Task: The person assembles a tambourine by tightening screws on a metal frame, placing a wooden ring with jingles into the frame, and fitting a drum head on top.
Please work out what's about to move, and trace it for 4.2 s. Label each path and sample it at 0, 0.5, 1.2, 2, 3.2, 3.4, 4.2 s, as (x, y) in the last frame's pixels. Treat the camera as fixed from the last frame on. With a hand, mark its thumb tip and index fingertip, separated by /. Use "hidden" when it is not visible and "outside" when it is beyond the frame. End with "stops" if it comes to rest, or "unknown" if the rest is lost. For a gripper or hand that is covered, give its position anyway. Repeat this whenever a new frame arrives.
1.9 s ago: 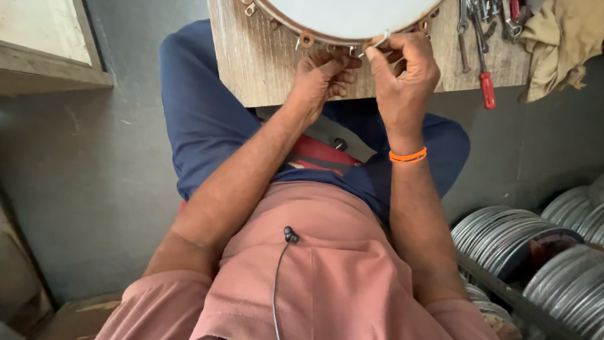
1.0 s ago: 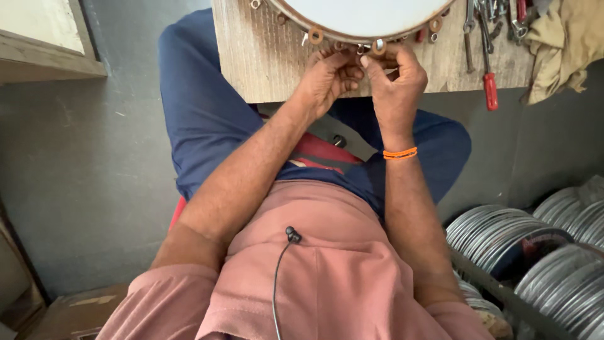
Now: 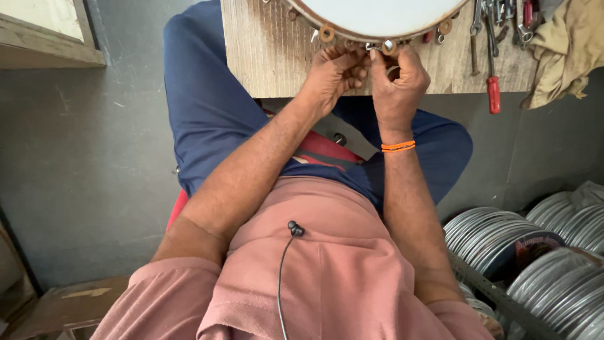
tambourine drum with white head: (372, 13) (372, 15) (371, 14) (367, 7) (353, 7) outside outside
left hand: (358, 51)/(362, 52) (359, 50)/(362, 51) (357, 54)/(363, 51) (389, 57)/(416, 45) (378, 65)/(421, 52) (379, 65)/(419, 49) (385, 44)/(435, 36)
right hand: (375, 52)/(384, 56) (374, 51)/(385, 57) (373, 50)/(383, 55) (397, 59)/(395, 53) (391, 59)/(387, 54) (391, 54)/(388, 55) (478, 65)/(490, 54)

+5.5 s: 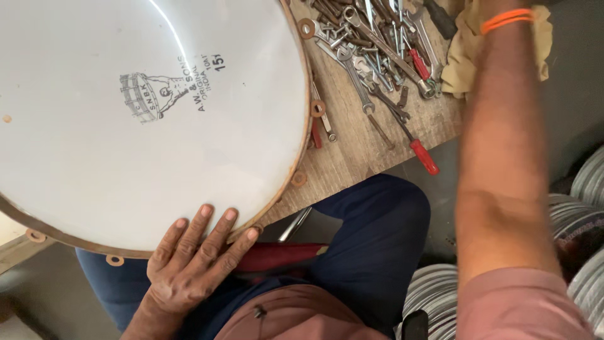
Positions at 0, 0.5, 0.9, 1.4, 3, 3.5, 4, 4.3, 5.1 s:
tambourine drum with white head: (142, 109) (141, 110) (145, 113) (134, 116) (132, 90) (135, 91) (136, 88) (129, 90) (134, 95)
long silver ring spanner: (388, 52) (374, 80) (365, 101) (367, 110) (372, 92) (372, 92) (372, 92) (372, 92) (366, 91)
left hand: (238, 247)/(254, 227) (237, 246)/(251, 230) (237, 247)/(251, 233) (238, 247)/(250, 233) (251, 253)/(267, 226) (246, 242)/(263, 224) (246, 241)/(262, 223) (250, 237)/(262, 218) (239, 227)/(260, 210)

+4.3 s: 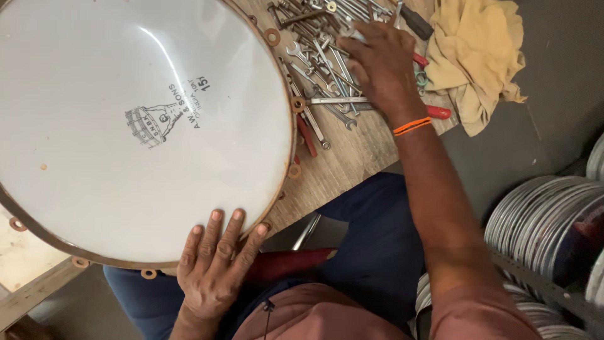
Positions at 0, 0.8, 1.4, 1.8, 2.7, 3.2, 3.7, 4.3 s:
tambourine drum with white head: (135, 121) (139, 125) (146, 143) (159, 178) (151, 204) (126, 237) (113, 239) (117, 240)
long silver ring spanner: (344, 100) (347, 100) (344, 139) (344, 186) stops
left hand: (254, 242)/(263, 224) (243, 234)/(260, 216) (247, 226)/(265, 208) (249, 233)/(272, 215) (241, 232)/(266, 215) (232, 209)/(244, 199) (234, 203)/(227, 203) (229, 198)/(232, 198)
right hand: (355, 67)/(348, 47) (346, 95)/(341, 86) (329, 103)/(331, 98) (347, 96)/(345, 90) (330, 133)/(324, 129) (281, 185)/(278, 174) (267, 164)/(263, 151) (269, 165)/(267, 154)

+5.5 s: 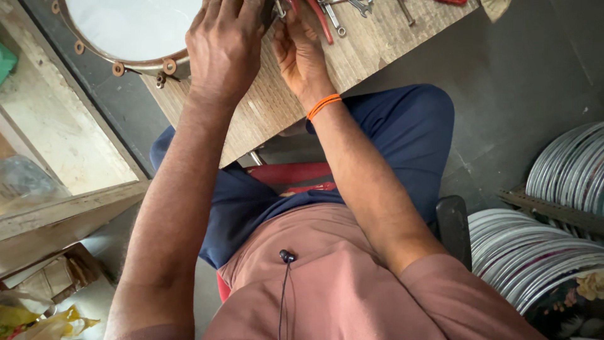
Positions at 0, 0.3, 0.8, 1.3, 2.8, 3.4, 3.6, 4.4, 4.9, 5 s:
left hand: (248, 20)/outside (241, 14)/outside (248, 15)/(248, 1) (248, 22)/outside (247, 12)/outside (249, 13)/outside stops
right hand: (295, 17)/(287, 13) (292, 24)/(286, 17) (287, 13)/(275, 6) (283, 18)/(280, 14) (281, 14)/(284, 7) stops

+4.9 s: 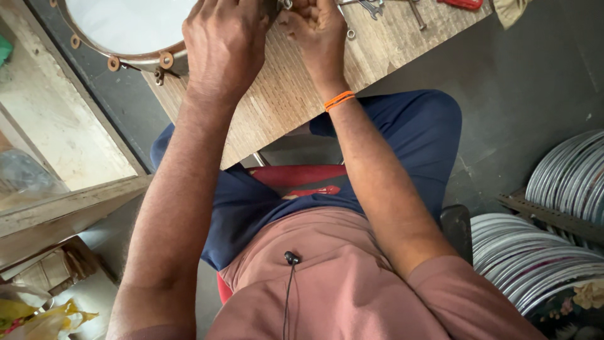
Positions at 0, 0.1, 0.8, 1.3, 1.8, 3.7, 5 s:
tambourine drum with white head: (149, 21) (149, 22) (148, 22) (146, 21) (146, 24) outside (264, 6)
left hand: (253, 9)/(250, 3) (256, 12)/(252, 4) (251, 12)/(251, 4) (258, 20)/(253, 10) (259, 19)/(254, 9) (348, 46)/(351, 38) (136, 23)/(130, 17)

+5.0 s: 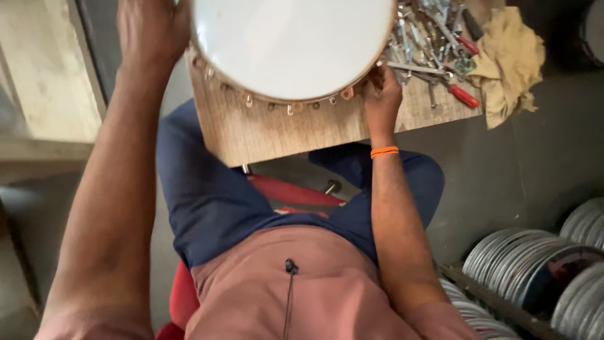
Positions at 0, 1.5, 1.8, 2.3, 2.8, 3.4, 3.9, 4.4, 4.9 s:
tambourine drum with white head: (291, 38) (258, 20) (259, 25) outside outside outside outside outside outside
left hand: (176, 6)/outside (163, 33)/(145, 16) (183, 53)/(159, 35) (192, 57)/(164, 46) (187, 64)/(160, 51) (187, 45)/(159, 31) (190, 48)/(159, 30) (190, 48)/(158, 31) (187, 53)/(158, 38)
right hand: (366, 73)/(366, 65) (344, 61)/(356, 44) (331, 55)/(348, 33) (349, 47)/(361, 22) (418, 59)/(422, 45) (393, 41)/(389, 25) (434, 8)/outside (441, 26)/(442, 18) (430, 57)/(438, 42)

